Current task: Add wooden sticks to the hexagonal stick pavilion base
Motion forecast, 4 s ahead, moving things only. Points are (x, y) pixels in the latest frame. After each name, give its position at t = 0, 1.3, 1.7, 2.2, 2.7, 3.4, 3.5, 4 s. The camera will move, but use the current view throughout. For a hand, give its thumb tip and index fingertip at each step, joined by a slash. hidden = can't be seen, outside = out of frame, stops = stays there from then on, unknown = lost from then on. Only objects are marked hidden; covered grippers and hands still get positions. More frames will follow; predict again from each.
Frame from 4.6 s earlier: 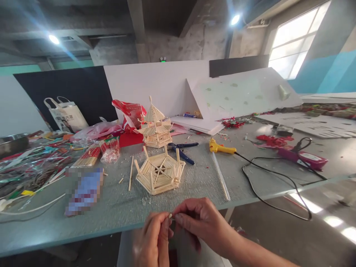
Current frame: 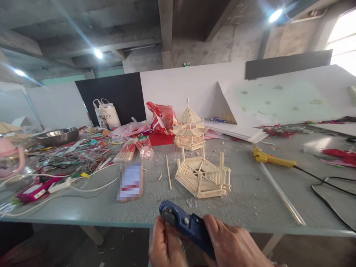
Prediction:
blue-handled cutting pliers: hidden (185, 216) (184, 214) (185, 215) (186, 218) (185, 223) stops
left hand: (170, 219)/(172, 217) (164, 213)/(166, 211) (162, 211)/(163, 207) (164, 209)/(165, 210) (166, 210)/(165, 215) (168, 218)/(161, 213) (168, 217)/(162, 213) (167, 215)/(163, 213)

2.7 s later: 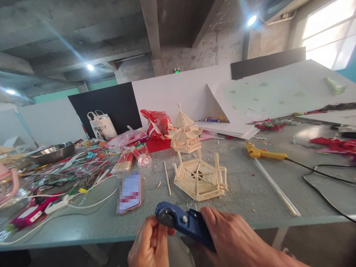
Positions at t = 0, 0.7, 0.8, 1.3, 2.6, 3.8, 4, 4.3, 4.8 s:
blue-handled cutting pliers: (186, 222) (185, 229) (185, 228) (185, 228) (184, 228) (186, 226) (186, 227) (186, 226) (184, 229)
left hand: (163, 218)/(164, 222) (166, 225)/(160, 221) (166, 225)/(160, 221) (165, 223)/(162, 221) (166, 226)/(167, 230) (170, 224)/(169, 226) (173, 223)/(173, 231) (171, 223)/(171, 229) (165, 226)/(171, 237)
right hand: (213, 238)/(205, 228) (214, 247)/(206, 236) (213, 247)/(206, 235) (214, 245)/(206, 236) (212, 245)/(204, 231) (209, 236)/(206, 228) (208, 237)/(207, 231) (208, 235)/(206, 226) (209, 243)/(202, 228)

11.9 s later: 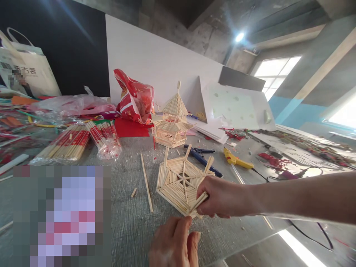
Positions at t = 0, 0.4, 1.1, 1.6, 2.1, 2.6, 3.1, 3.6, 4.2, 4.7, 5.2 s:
short wooden stick piece: (192, 215) (193, 215) hidden hidden hidden hidden hidden (199, 219) (203, 225) (204, 226) (203, 222)
left hand: (191, 230)/(192, 221) (191, 229)/(194, 213) (191, 227)/(195, 212) (190, 227)/(195, 212) (193, 230)/(201, 218) (188, 228)/(195, 214) (188, 229)/(195, 217) (192, 229)/(200, 221) (193, 231)/(201, 219) stops
right hand: (206, 214)/(206, 216) (203, 215)/(207, 215) (206, 216)/(208, 217) (204, 220)/(206, 216) (203, 221)/(208, 221) (205, 222)/(207, 224) (210, 223)/(211, 228) (212, 225)/(209, 228) (219, 229)/(222, 239) (221, 229)/(223, 240) (217, 224)/(230, 230)

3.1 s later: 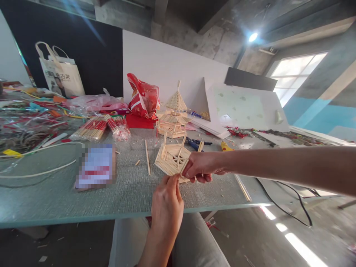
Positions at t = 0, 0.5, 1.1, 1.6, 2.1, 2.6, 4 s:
right hand: (190, 179)/(190, 181) (192, 179)/(189, 182) (196, 180)/(195, 184) (196, 180)/(196, 185) (195, 179)/(203, 180) (195, 180)/(203, 179) (206, 186)/(198, 189)

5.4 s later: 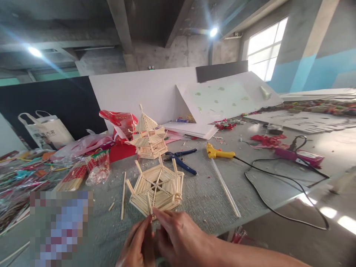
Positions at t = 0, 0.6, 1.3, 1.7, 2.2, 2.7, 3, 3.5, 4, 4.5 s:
left hand: (146, 229)/(150, 220) (147, 231)/(148, 221) (150, 221)/(150, 217) (146, 220)/(149, 216) (146, 221)/(152, 214) (146, 226)/(152, 213) stops
right hand: (161, 235)/(152, 226) (179, 240)/(165, 236) (173, 224)/(163, 225) (164, 215)/(159, 223) (161, 214)/(153, 223) (160, 218)/(153, 226) (160, 216)/(153, 227) (158, 215)/(156, 229) (159, 214)/(154, 227) (158, 216)/(155, 231)

